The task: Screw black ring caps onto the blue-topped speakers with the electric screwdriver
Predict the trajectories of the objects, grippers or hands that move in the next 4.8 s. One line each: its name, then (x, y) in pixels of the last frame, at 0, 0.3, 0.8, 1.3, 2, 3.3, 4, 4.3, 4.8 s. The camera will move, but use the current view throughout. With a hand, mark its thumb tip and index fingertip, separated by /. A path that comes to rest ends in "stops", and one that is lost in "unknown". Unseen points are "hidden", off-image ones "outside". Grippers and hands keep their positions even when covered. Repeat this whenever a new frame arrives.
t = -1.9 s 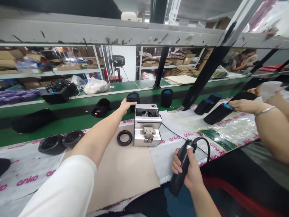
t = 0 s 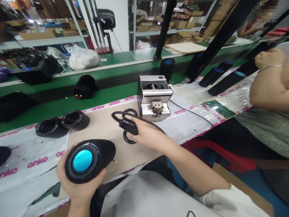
black electric screwdriver: (131, 127) (141, 132) (149, 126) (133, 152) (138, 128) (133, 130) (157, 125) (245, 84) (204, 65)
blue-topped black speaker: (89, 160) (92, 154) (96, 153) (118, 139) (119, 140) (118, 142) (118, 139) (121, 137) (143, 126)
black ring cap: (130, 136) (131, 135) (136, 128) (114, 139) (118, 138) (118, 140) (117, 138) (120, 136) (143, 126)
left hand: (106, 162)/(70, 146) (110, 162)/(74, 140) (113, 161)/(88, 136) (136, 148)/(98, 126) (134, 148)/(100, 125) (134, 159)/(106, 126) (132, 148)/(111, 123) (135, 143)/(117, 121) (155, 135)/(141, 111)
right hand: (135, 135)/(127, 124) (145, 135)/(135, 130) (143, 133)/(141, 127) (132, 155)/(121, 145) (124, 153)/(118, 120) (128, 150)/(117, 125) (139, 130)/(142, 112) outside/(250, 69) (222, 38)/(181, 70)

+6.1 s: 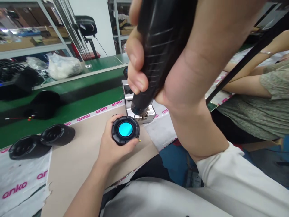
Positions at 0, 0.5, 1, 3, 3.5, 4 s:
black electric screwdriver: (160, 45) (167, 49) (174, 54) hidden hidden (170, 71)
blue-topped black speaker: (126, 131) (126, 130) (124, 131) (127, 125) (125, 130) (126, 129)
black ring cap: (126, 130) (126, 129) (125, 130) (122, 128) (120, 135) (125, 130)
left hand: (136, 137)/(122, 117) (136, 135)/(122, 116) (137, 137)/(122, 117) (139, 140)/(124, 116) (139, 139)/(126, 123) (138, 141)/(122, 117)

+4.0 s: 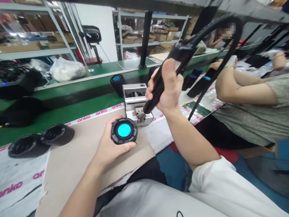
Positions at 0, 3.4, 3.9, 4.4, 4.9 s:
black electric screwdriver: (165, 78) (171, 131) (173, 130) (125, 125) (119, 130)
blue-topped black speaker: (124, 131) (139, 77) stops
blue-topped black speaker: (118, 84) (118, 84) (102, 86) (74, 151) (61, 166)
left hand: (136, 141)/(121, 118) (95, 78)/(93, 76) (107, 86)/(94, 79) (90, 155)/(65, 136) (84, 164)/(53, 149)
right hand: (172, 54)/(156, 77) (173, 117)/(166, 120) (176, 116)/(167, 119) (123, 134)/(121, 123) unknown

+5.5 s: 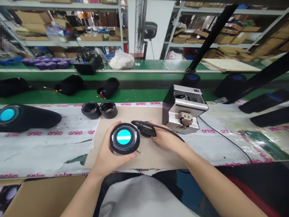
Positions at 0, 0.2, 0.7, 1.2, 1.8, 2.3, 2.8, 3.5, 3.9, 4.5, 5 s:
black electric screwdriver: (147, 129) (150, 129) (154, 128) (210, 139) (209, 146) (185, 146) (182, 131) (171, 135) (174, 136) (167, 135) (162, 132)
blue-topped black speaker: (125, 139) (126, 138) (133, 144) (146, 145) (147, 146) (147, 142) (148, 140) (146, 140) (148, 141) (146, 140) (145, 141)
black ring cap: hidden hidden hidden (167, 133) (165, 138) (147, 141) (148, 138) (146, 138) (148, 139) (146, 139) (145, 139)
left hand: (135, 151)/(119, 123) (138, 150)/(121, 122) (140, 165)/(126, 121) (157, 166)/(146, 121) (157, 165)/(153, 128) (157, 160)/(149, 125) (158, 160)/(149, 125) (158, 162)/(146, 121) (159, 160)/(150, 123) (157, 161)/(147, 121) (157, 168)/(145, 124)
right hand: (154, 135)/(146, 131) (153, 134)/(146, 126) (157, 135)/(153, 130) (178, 146)/(186, 133) (178, 151)/(179, 134) (165, 157)/(162, 133) (161, 155)/(161, 124) (154, 156)/(157, 132) (155, 154)/(154, 124) (156, 153)/(159, 128) (156, 153)/(154, 129)

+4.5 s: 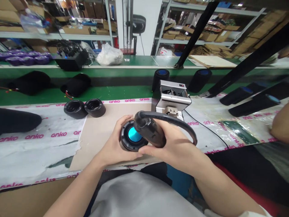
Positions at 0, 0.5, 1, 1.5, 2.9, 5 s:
black electric screwdriver: (151, 130) (146, 127) (246, 118) (275, 87) (168, 124) (216, 55)
blue-topped black speaker: (134, 136) (133, 136) (134, 134) (148, 130) stops
black ring cap: (134, 134) (134, 135) (134, 134) (147, 129) stops
left hand: (143, 155)/(132, 116) (142, 162)/(131, 120) (144, 149)/(133, 118) (155, 153)/(141, 116) (156, 151)/(151, 111) (156, 142)/(148, 114)
right hand: (140, 147)/(144, 123) (140, 148)/(139, 124) (278, 92)/(248, 103) (207, 81)/(203, 83) (154, 142)/(153, 117) unknown

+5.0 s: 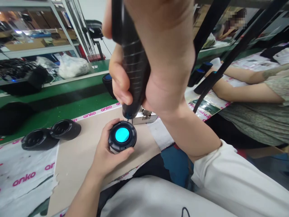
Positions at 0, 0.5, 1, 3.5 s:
black electric screwdriver: (133, 57) (158, 59) (178, 60) (202, 49)
left hand: (134, 146)/(119, 120) (132, 144)/(117, 120) (131, 144)/(118, 122) (129, 154)/(117, 122)

